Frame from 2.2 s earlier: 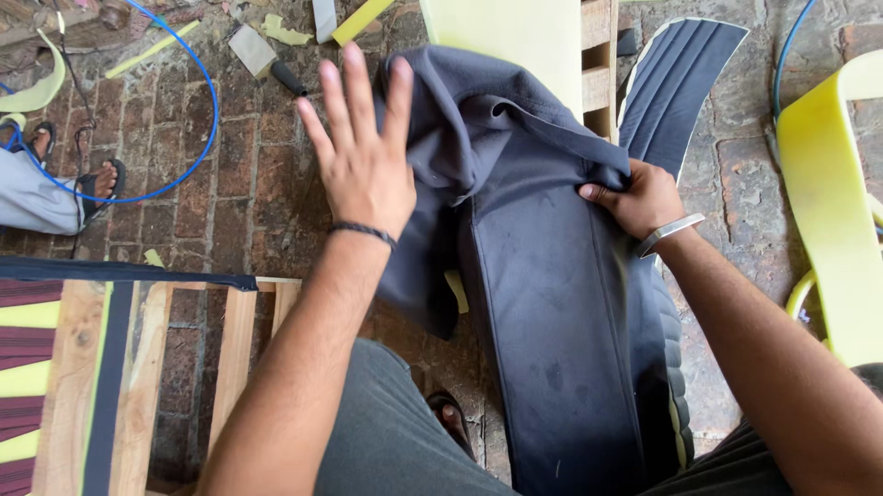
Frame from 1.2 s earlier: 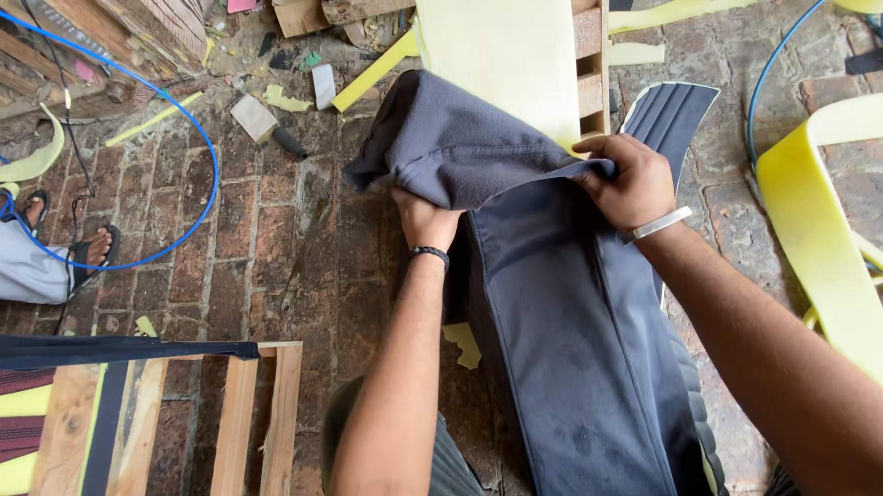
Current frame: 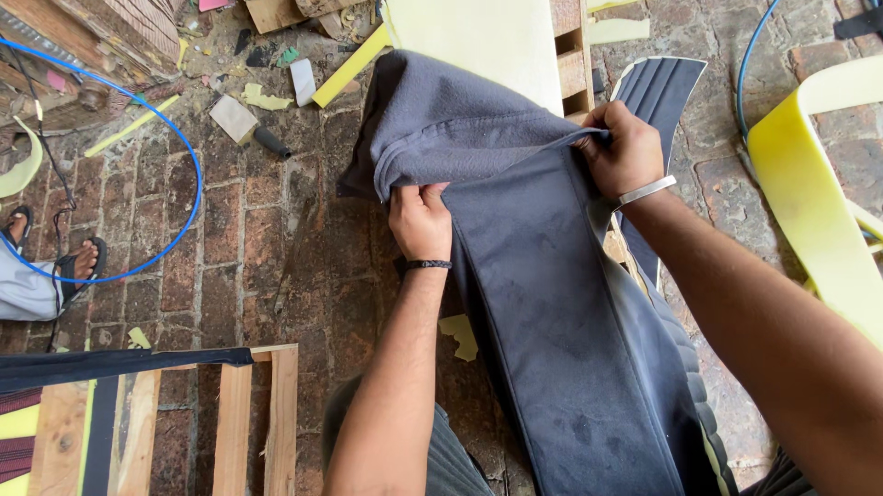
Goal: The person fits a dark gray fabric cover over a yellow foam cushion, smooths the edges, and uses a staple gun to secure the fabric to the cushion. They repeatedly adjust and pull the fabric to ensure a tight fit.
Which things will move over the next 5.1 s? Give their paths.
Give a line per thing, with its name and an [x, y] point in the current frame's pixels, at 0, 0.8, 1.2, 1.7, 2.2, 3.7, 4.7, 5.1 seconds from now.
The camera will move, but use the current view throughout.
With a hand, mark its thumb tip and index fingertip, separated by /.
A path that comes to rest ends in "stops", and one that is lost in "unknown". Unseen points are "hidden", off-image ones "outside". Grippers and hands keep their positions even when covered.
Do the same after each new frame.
dark gray fabric cover: [531, 255] [539, 251] [546, 245] [539, 246] [542, 245] [539, 231] [562, 326] [549, 319]
left hand: [439, 178]/[423, 174] [622, 322]/[608, 257] [594, 270]/[582, 214] [542, 244]/[562, 216] [451, 235]/[452, 240] [441, 206]/[432, 192] [442, 341]/[441, 340] [402, 282]/[402, 269]
right hand: [576, 135]/[591, 123] [588, 193]/[587, 179] [576, 187]/[588, 174] [563, 292]/[558, 278] [467, 305]/[470, 238] [478, 302]/[466, 245] [672, 301]/[667, 300] [612, 314]/[627, 209]

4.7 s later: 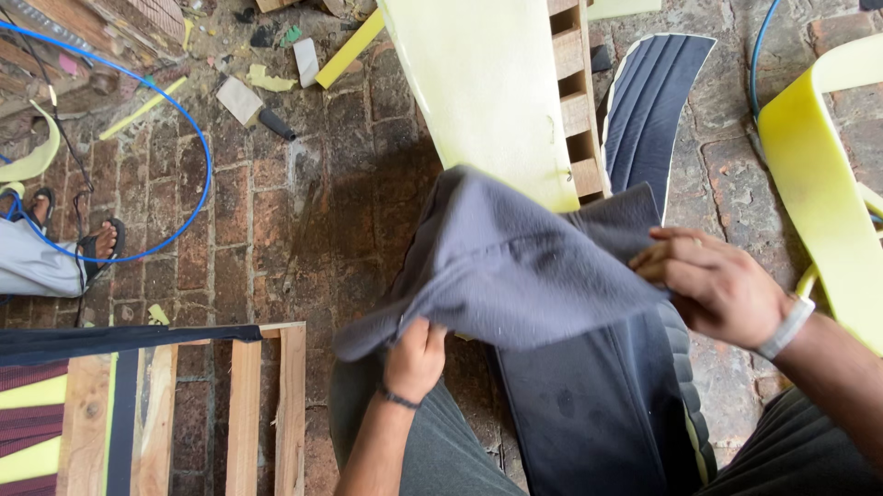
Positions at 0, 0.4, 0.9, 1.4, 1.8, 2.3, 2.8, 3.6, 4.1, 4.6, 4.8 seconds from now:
dark gray fabric cover: [552, 310] [539, 303] [538, 290] [542, 293] [548, 294] [556, 290] [548, 295] [544, 287] [543, 287] [529, 279] [537, 280]
left hand: [438, 322]/[439, 321] [399, 265]/[399, 253] [415, 174]/[397, 162] [432, 165]/[417, 157] [626, 370]/[619, 298] [617, 329]/[613, 266] [526, 249]/[520, 195] [464, 200]/[438, 175] [435, 194]/[443, 186] [416, 271]/[375, 228] [412, 215]/[402, 172]
right hand: [657, 287]/[651, 287] [602, 299]/[617, 196] [612, 202]/[617, 181] [598, 196]/[604, 184] [592, 196]/[597, 189] [594, 193]/[597, 185] [583, 337]/[572, 323] [496, 281]/[498, 245] [463, 325]/[456, 262] [511, 251]/[511, 218] [529, 221]/[510, 209]

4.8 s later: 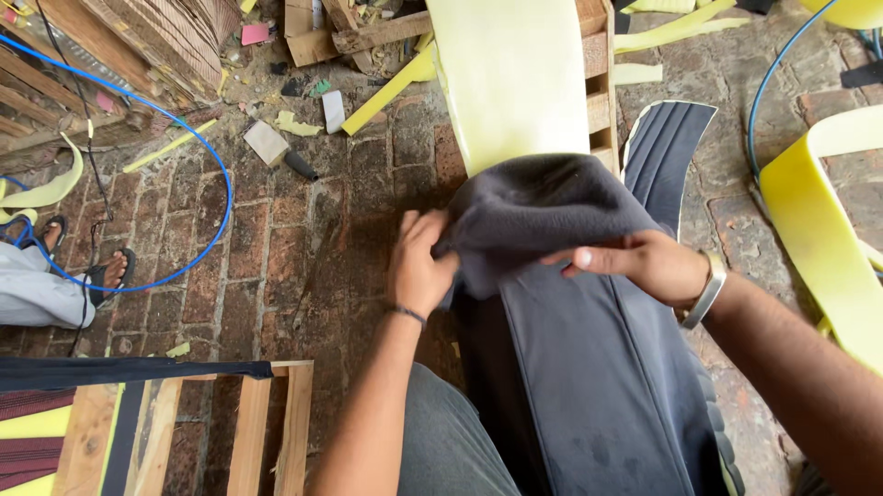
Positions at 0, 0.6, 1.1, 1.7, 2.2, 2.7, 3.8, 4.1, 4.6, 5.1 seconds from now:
dark gray fabric cover: [579, 317] [585, 324] [551, 374] [583, 249] [576, 203] [617, 325] [595, 364] [583, 306] [580, 247] [599, 258]
left hand: [453, 251]/[448, 210] [474, 215]/[479, 199] [593, 470]/[585, 411] [571, 119]/[549, 84] [540, 21]/[533, 20] [663, 437]/[668, 404] [546, 347]/[519, 373] [473, 221]/[488, 240] [459, 249]/[447, 187] [550, 332]/[532, 275]
right hand: [576, 259]/[550, 248] [654, 196]/[633, 170] [667, 380]/[641, 355] [636, 243]/[650, 167] [616, 204]/[620, 192] [660, 274]/[646, 265] [643, 322]/[629, 328] [642, 192]/[619, 205] [680, 188]/[675, 181] [684, 158]/[684, 130]

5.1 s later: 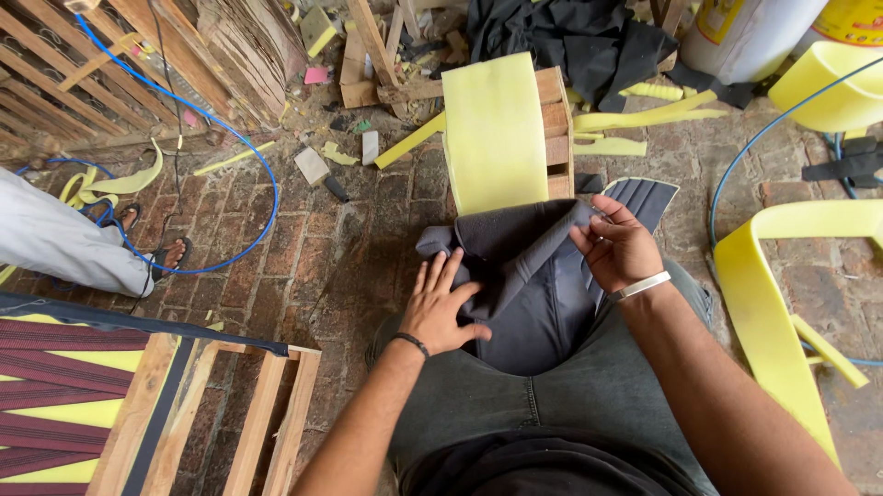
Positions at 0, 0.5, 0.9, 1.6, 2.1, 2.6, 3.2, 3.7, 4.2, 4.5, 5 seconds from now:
dark gray fabric cover: [524, 282] [501, 250] [488, 217] [498, 198] [499, 194] [502, 186] [508, 202] [509, 199] [512, 205] [510, 201] [511, 190]
left hand: [484, 333]/[477, 290] [428, 121]/[422, 120] [401, 150]/[387, 116] [415, 94]/[425, 91] [419, 96]/[425, 81] [437, 87]/[441, 79] [436, 89]/[437, 83] [523, 212]/[515, 171] [551, 227]/[562, 195] [550, 269]/[561, 233] [521, 199]/[506, 158]
right hand: [589, 217]/[591, 197] [555, 199]/[554, 136] [541, 86]/[538, 86] [570, 60]/[570, 79] [551, 53]/[563, 58] [547, 52]/[557, 51] [537, 59]/[553, 57] [568, 221]/[573, 234] [564, 225]/[579, 236] [572, 216]/[575, 224] [580, 162]/[588, 175]

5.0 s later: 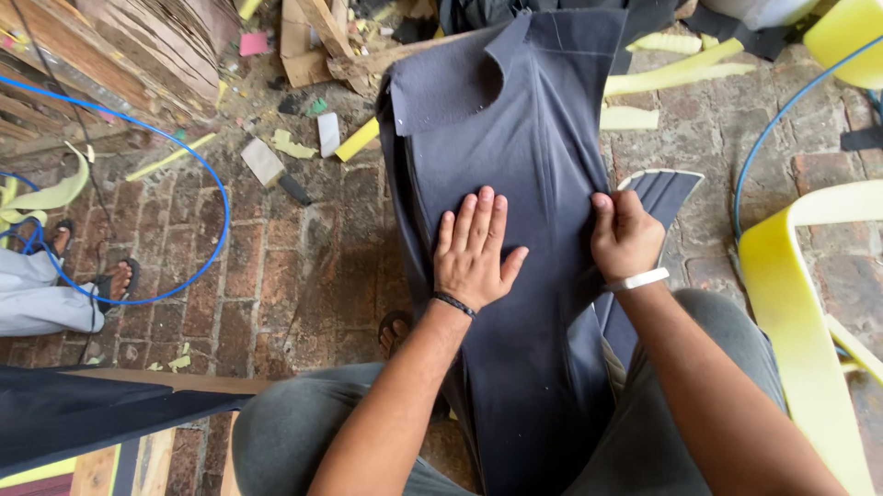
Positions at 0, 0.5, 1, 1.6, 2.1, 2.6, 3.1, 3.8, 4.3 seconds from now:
dark gray fabric cover: [510, 234] [511, 230] [514, 227] [516, 223] [514, 245] [532, 251] [515, 243] [500, 214] [509, 220]
left hand: [525, 247]/[502, 198] [590, 144]/[556, 77] [541, 105]/[537, 57] [536, 68]/[535, 37] [427, 240]/[398, 232] [438, 258]/[444, 255] [444, 253]/[450, 251] [414, 154]/[422, 163] [422, 79]/[419, 85]
right hand: [601, 195]/[611, 209] [597, 196]/[604, 200] [586, 138]/[603, 158] [602, 109]/[615, 120] [607, 164]/[635, 144] [476, 301]/[457, 253] [473, 446]/[443, 390] [415, 143]/[420, 72] [412, 102]/[420, 54]

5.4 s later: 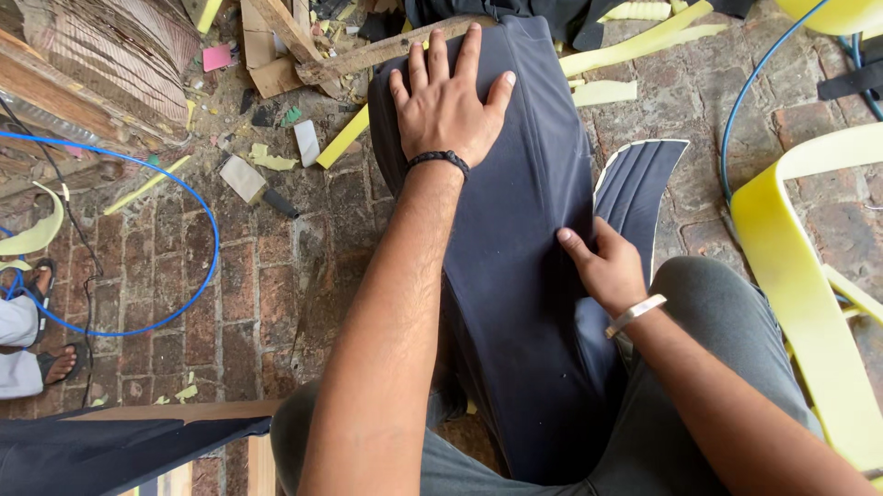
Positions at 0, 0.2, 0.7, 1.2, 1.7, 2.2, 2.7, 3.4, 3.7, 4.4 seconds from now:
dark gray fabric cover: [510, 241] [513, 239] [511, 237] [512, 238] [527, 256] [531, 246] [528, 253] [525, 295] [517, 272] [508, 249]
left hand: [506, 76]/[471, 25] [506, 80]/[470, 28] [502, 83]/[464, 38] [461, 267]/[430, 247] [453, 293]/[448, 296] [463, 285]/[466, 284] [456, 283]/[462, 281] [555, 334]/[518, 293] [599, 333]/[580, 285] [468, 184]/[417, 148]
right hand: [568, 229]/[581, 233] [575, 220]/[595, 235] [564, 219]/[585, 233] [573, 215]/[593, 229] [577, 212]/[597, 223] [579, 208]/[598, 220] [582, 209]/[601, 222] [589, 276]/[602, 277] [590, 280]/[604, 264] [577, 258]/[594, 274]

